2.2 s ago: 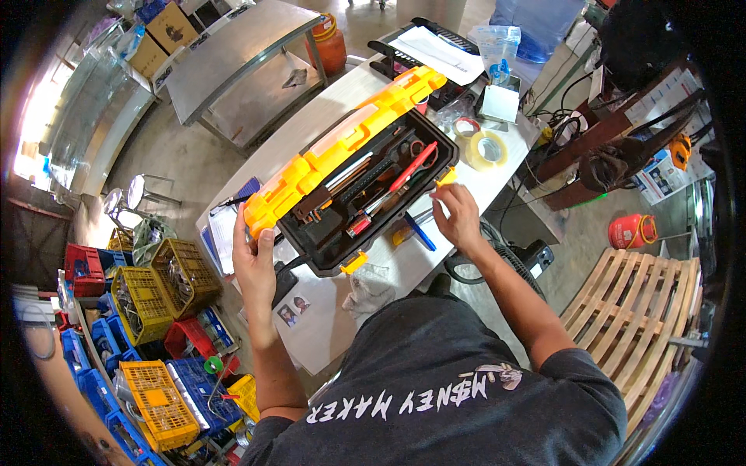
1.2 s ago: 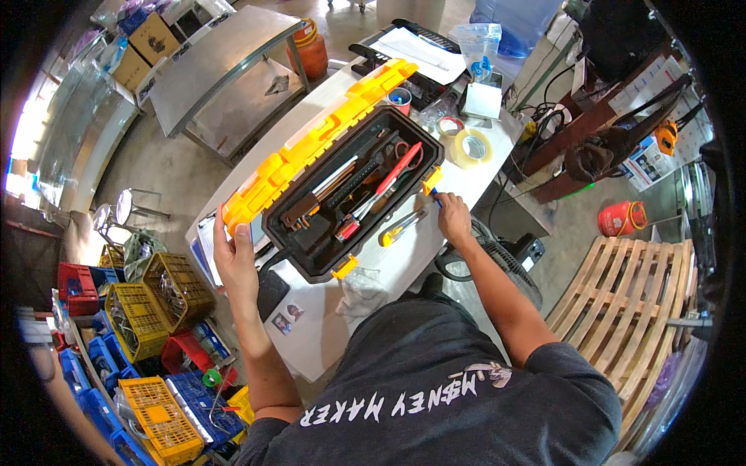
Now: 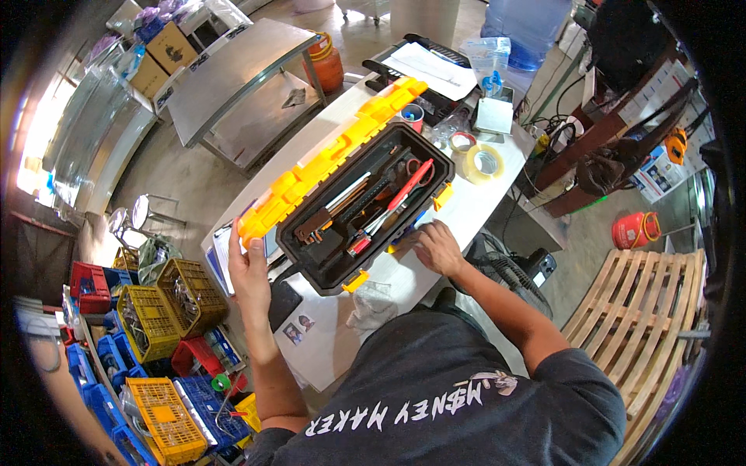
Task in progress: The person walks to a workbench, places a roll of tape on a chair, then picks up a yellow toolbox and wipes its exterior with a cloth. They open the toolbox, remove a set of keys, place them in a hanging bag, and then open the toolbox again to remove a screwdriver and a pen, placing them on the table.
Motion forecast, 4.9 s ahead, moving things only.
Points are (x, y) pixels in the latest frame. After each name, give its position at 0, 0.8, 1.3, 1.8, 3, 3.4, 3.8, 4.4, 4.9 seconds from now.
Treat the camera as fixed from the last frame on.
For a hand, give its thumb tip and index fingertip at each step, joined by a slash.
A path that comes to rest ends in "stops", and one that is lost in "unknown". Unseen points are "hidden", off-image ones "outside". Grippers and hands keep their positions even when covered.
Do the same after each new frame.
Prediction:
yellow and black toolbox: (351, 193) (365, 202) stops
set of keys with black fob: hidden (417, 299) (501, 304) (584, 306) (595, 210) (600, 207) (598, 209) (596, 212) (594, 215)
brown leather shoulder bag: (606, 167) (606, 167) (606, 167) (605, 165) (620, 184) (626, 187) (624, 190) (620, 187) (633, 195)
left hand: (258, 240)/(239, 221) (406, 297)/(410, 285) (505, 277)/(504, 263) (573, 188)/(584, 170) (585, 223)/(588, 218) (586, 229)/(589, 224) (582, 231)/(586, 223) (578, 224)/(580, 209) (594, 215)/(587, 205)
right hand: (420, 247)/(419, 236) (423, 258)/(408, 270) (507, 285)/(495, 287) (594, 295)/(587, 292) (600, 218)/(596, 208) (602, 214)/(601, 207) (602, 218)/(602, 209) (603, 226)/(607, 211) (595, 232)/(598, 224)

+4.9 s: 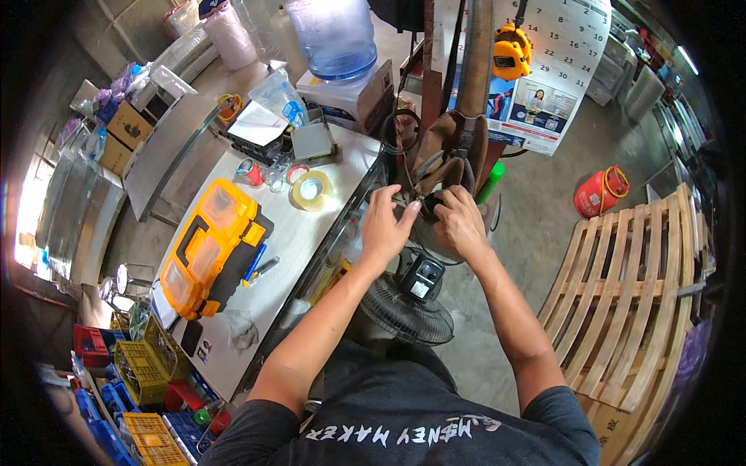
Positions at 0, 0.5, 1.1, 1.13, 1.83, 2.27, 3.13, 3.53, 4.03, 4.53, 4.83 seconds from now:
brown leather shoulder bag: (446, 161) (445, 167) (446, 166) (444, 164) (437, 169) (437, 147) stops
grey cloth: (241, 330) (241, 330) (241, 330) (241, 330) (241, 330) (241, 330) (242, 325) (239, 310) (239, 318) (238, 325) (238, 329)
left hand: (415, 207)/(406, 197) (446, 202)/(435, 203) (456, 210)/(444, 206) (454, 209)/(442, 206) (409, 193)/(403, 188) (326, 315)/(328, 312) (250, 338)/(252, 338) (264, 314)/(261, 304) (268, 273)/(256, 257) (268, 272)/(257, 255) (296, 293)/(291, 282)
right hand: (441, 223)/(441, 213) (443, 217)/(454, 217) (456, 208)/(457, 203) (456, 207)/(458, 202) (475, 202)/(472, 194) (438, 223)/(443, 216) (398, 356)/(389, 350) (382, 381)/(377, 377) (389, 390)/(383, 384) (410, 395)/(399, 390) (497, 247)/(495, 236)

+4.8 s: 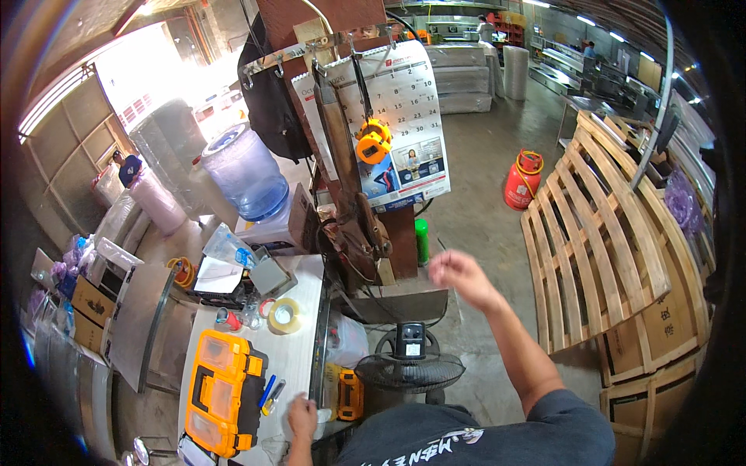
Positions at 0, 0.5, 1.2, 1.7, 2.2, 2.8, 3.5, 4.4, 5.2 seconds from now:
orange tape measure: (373, 143) (374, 144) (359, 148) (348, 148) (349, 147) (350, 148) (347, 147) (376, 143) (376, 143)
left hand: (313, 403)/(304, 396) (356, 434)/(350, 433) (354, 424)/(350, 425) (354, 424)/(349, 426) (355, 426)/(351, 428) (352, 430)/(349, 434) (346, 448)/(344, 452) (342, 456)/(338, 457) (276, 396)/(271, 385)
right hand: (436, 276)/(431, 271) (393, 125)/(389, 125) (374, 134)/(370, 136) (365, 136)/(358, 139) (365, 135)/(360, 137) (366, 134)/(361, 136) (365, 134)/(362, 135) (413, 141)/(404, 143) (324, 391)/(324, 387)

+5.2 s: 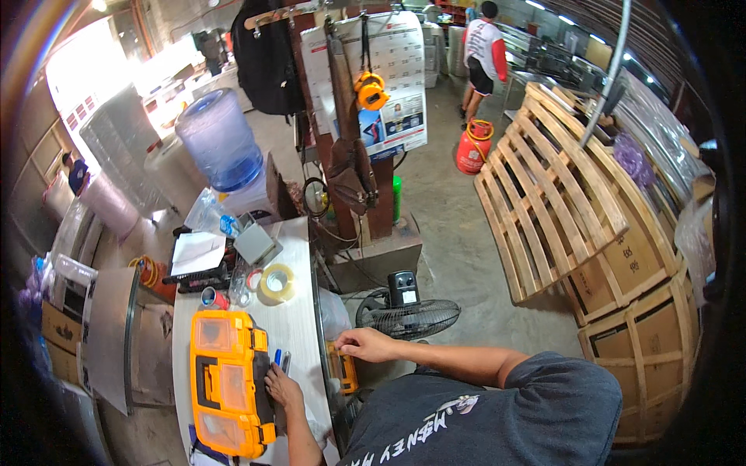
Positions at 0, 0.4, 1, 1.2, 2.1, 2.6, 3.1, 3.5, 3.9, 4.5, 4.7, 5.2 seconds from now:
blue marker pen: (277, 359) (282, 362) (332, 323) (340, 309) (413, 268) (434, 284) (429, 318) (416, 301) (435, 289) (430, 281) (430, 283) (423, 289)
left hand: (281, 376)/(272, 366) (278, 374)/(273, 369) (347, 333)/(334, 321) (355, 317)/(343, 300) (393, 281)/(387, 259) (406, 300)/(402, 285) (423, 318)/(404, 317) (393, 303)/(374, 311) (383, 296)/(366, 311) (388, 290)/(386, 272) (388, 296)/(388, 278) (388, 303)/(386, 286)
right hand: (342, 350)/(339, 346) (368, 343)/(366, 341) (351, 322)/(338, 299) (360, 310)/(345, 285) (397, 283)/(386, 270) (418, 294)/(407, 303) (426, 322)/(420, 321) (400, 315)/(388, 309) (396, 312)/(391, 298) (400, 300)/(398, 282) (396, 301)/(397, 283) (395, 304)/(391, 288)

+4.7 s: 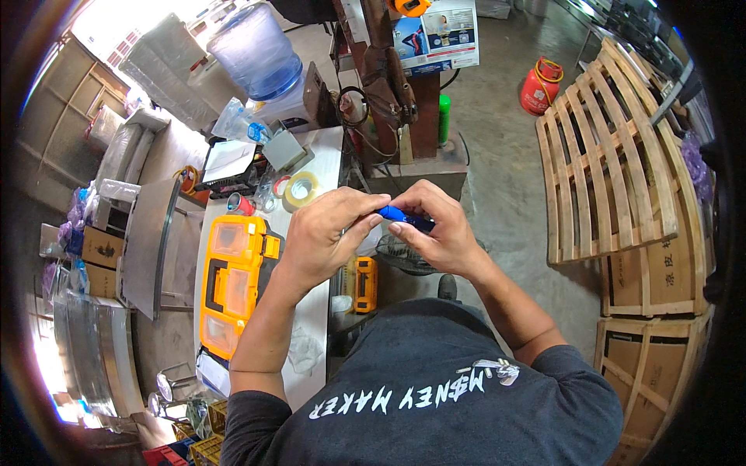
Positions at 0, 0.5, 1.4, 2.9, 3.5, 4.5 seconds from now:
blue marker pen: (397, 216) (393, 220) (360, 267) (331, 283) (328, 290) (356, 287)
grey cloth: (302, 348) (302, 348) (302, 348) (289, 326) (325, 305) (314, 332)
left hand: (378, 220)/(382, 200) (378, 228)/(379, 208) (345, 269)/(345, 265) (309, 324)/(299, 316) (336, 302)/(333, 296) (334, 321)/(331, 316)
right hand: (391, 228)/(395, 207) (391, 231)/(389, 212) (359, 273)/(355, 263) (332, 284)/(335, 290) (329, 292)/(329, 295) (357, 289)/(357, 293)

